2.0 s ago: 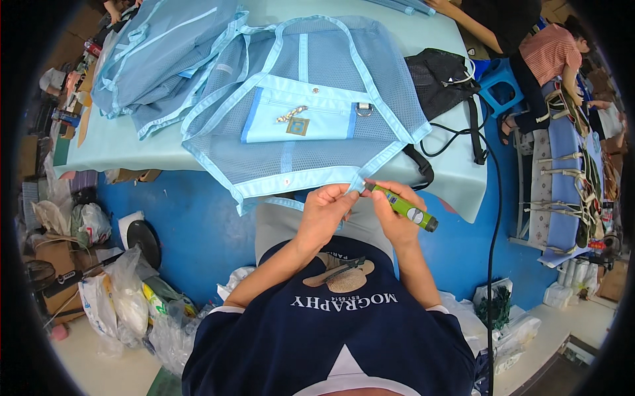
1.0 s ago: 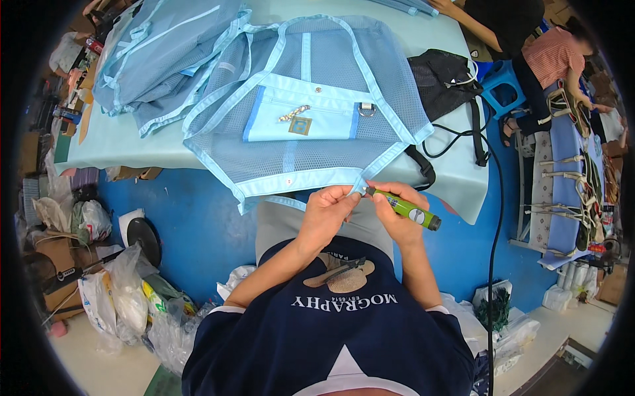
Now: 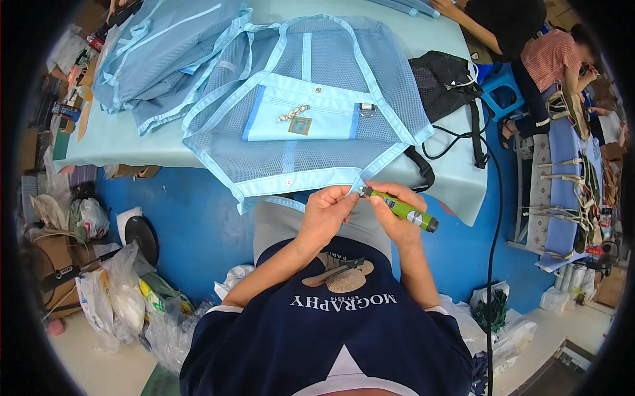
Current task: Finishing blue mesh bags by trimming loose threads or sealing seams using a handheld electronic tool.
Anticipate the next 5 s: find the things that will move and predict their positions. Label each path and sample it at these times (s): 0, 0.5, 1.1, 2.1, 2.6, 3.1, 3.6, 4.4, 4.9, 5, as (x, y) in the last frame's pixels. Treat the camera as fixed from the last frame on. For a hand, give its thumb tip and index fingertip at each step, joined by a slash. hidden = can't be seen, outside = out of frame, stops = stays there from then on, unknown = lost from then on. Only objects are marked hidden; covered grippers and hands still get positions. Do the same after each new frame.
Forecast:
green handheld thread burner: (402, 210) (392, 208) (389, 201) (393, 211) (354, 190) (406, 141) (388, 136) (392, 144) (399, 146) (394, 153)
blue mesh tote bag with pocket: (306, 108) (303, 108) (304, 110) (306, 106) (305, 106) (301, 88) (315, 85) (308, 85) stops
left hand: (358, 195)/(364, 192) (355, 198)/(360, 195) (356, 206)/(358, 193) (359, 217)/(359, 196) (332, 225)/(341, 194) (183, 75)/(188, 63) (307, 27)/(307, 12) (356, 129)/(349, 118) (361, 122)/(357, 131) (355, 119)/(353, 129)
right hand: (374, 197)/(378, 185) (367, 198)/(371, 185) (362, 196)/(365, 182) (375, 190)/(383, 170) (339, 175)/(341, 159) (390, 127)/(392, 117) (380, 122)/(391, 110) (384, 132)/(390, 115) (388, 130)/(389, 116) (377, 137)/(381, 123)

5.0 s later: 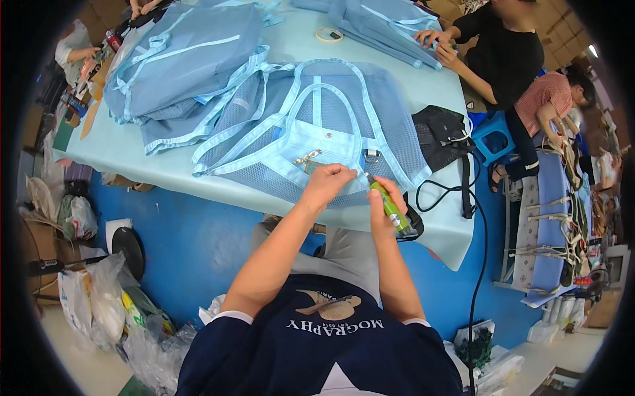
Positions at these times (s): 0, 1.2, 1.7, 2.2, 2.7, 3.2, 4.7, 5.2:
right hand: (375, 191)/(379, 177) (366, 188)/(367, 180) stops

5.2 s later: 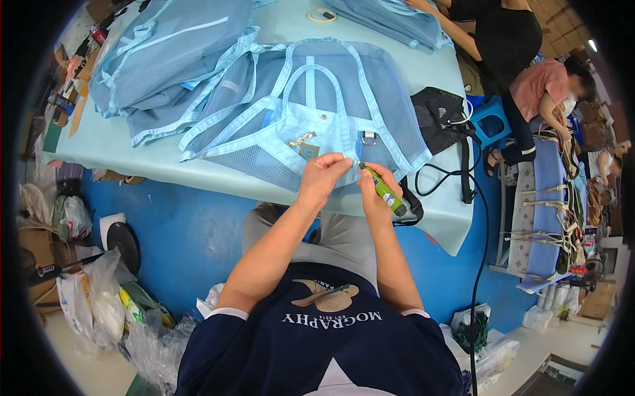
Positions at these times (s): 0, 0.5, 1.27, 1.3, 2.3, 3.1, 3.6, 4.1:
green handheld thread burner: (384, 191) (383, 189) (385, 190) (384, 190) (383, 192) (379, 188) (370, 166) (374, 175)
left hand: (351, 161)/(352, 161) (350, 161)/(351, 160) (348, 163)/(350, 161) (348, 164)/(349, 161) (350, 161)/(351, 162) (343, 160)/(342, 160) (342, 158)/(342, 155) (227, 169)/(220, 158)
right hand: (367, 172)/(368, 166) (364, 172)/(367, 166) (367, 172)/(368, 166) (366, 172)/(367, 165) (362, 176)/(366, 170) (369, 167)/(382, 155) (360, 147)/(379, 138) (366, 157)/(381, 145)

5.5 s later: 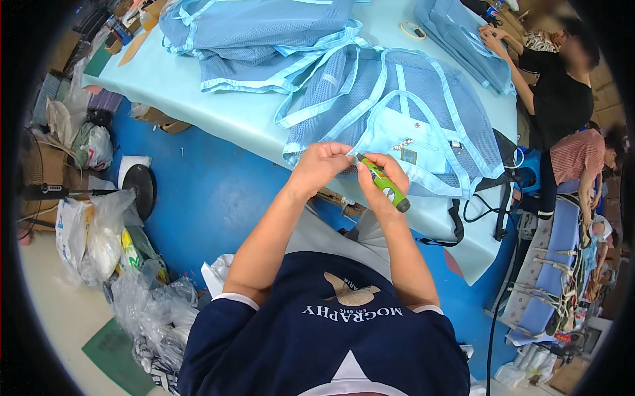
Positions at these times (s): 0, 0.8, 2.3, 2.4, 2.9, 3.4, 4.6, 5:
green handheld thread burner: (384, 183) (385, 187) (386, 184) (384, 185) (386, 184) (382, 185) (387, 168) (383, 177)

